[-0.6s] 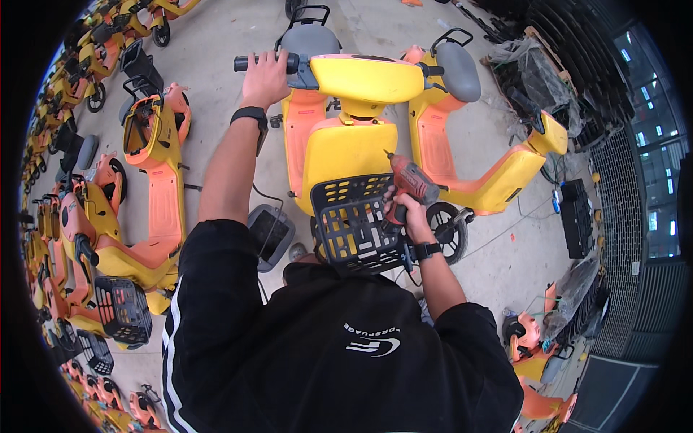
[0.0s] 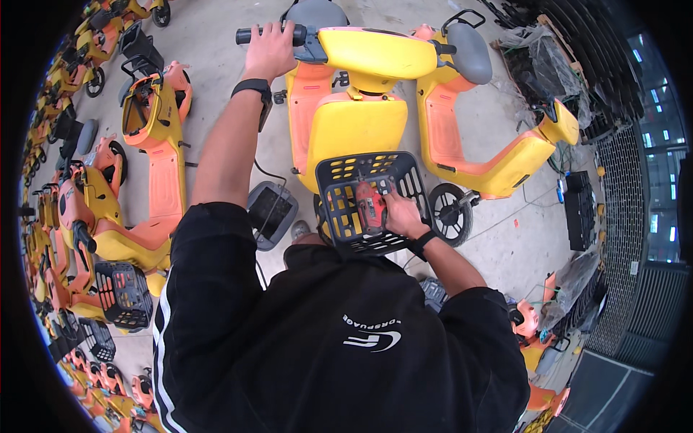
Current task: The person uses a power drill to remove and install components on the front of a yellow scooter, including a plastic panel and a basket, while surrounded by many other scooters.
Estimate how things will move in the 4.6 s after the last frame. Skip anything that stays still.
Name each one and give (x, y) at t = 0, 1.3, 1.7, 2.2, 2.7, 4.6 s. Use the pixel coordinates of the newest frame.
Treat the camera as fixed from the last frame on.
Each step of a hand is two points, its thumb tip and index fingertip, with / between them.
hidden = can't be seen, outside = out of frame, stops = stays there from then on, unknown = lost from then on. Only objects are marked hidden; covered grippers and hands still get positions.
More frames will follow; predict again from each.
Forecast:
right hand: (389, 214)/(388, 201) (390, 217)/(388, 202) (384, 234)/(383, 214) (394, 205)/(392, 201) (398, 192)/(400, 180) (394, 178)/(387, 180)

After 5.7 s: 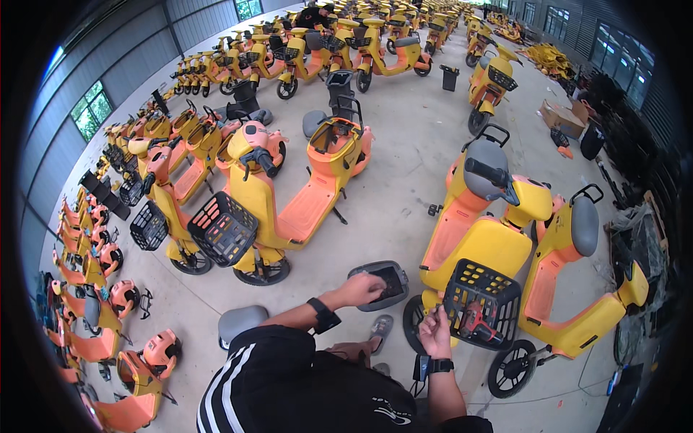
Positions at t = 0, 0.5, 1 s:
left hand: (381, 292)/(383, 286) (291, 337)/(289, 328) (291, 337)/(287, 331)
right hand: (444, 306)/(440, 308) (410, 354)/(409, 358) (372, 164)/(361, 171)

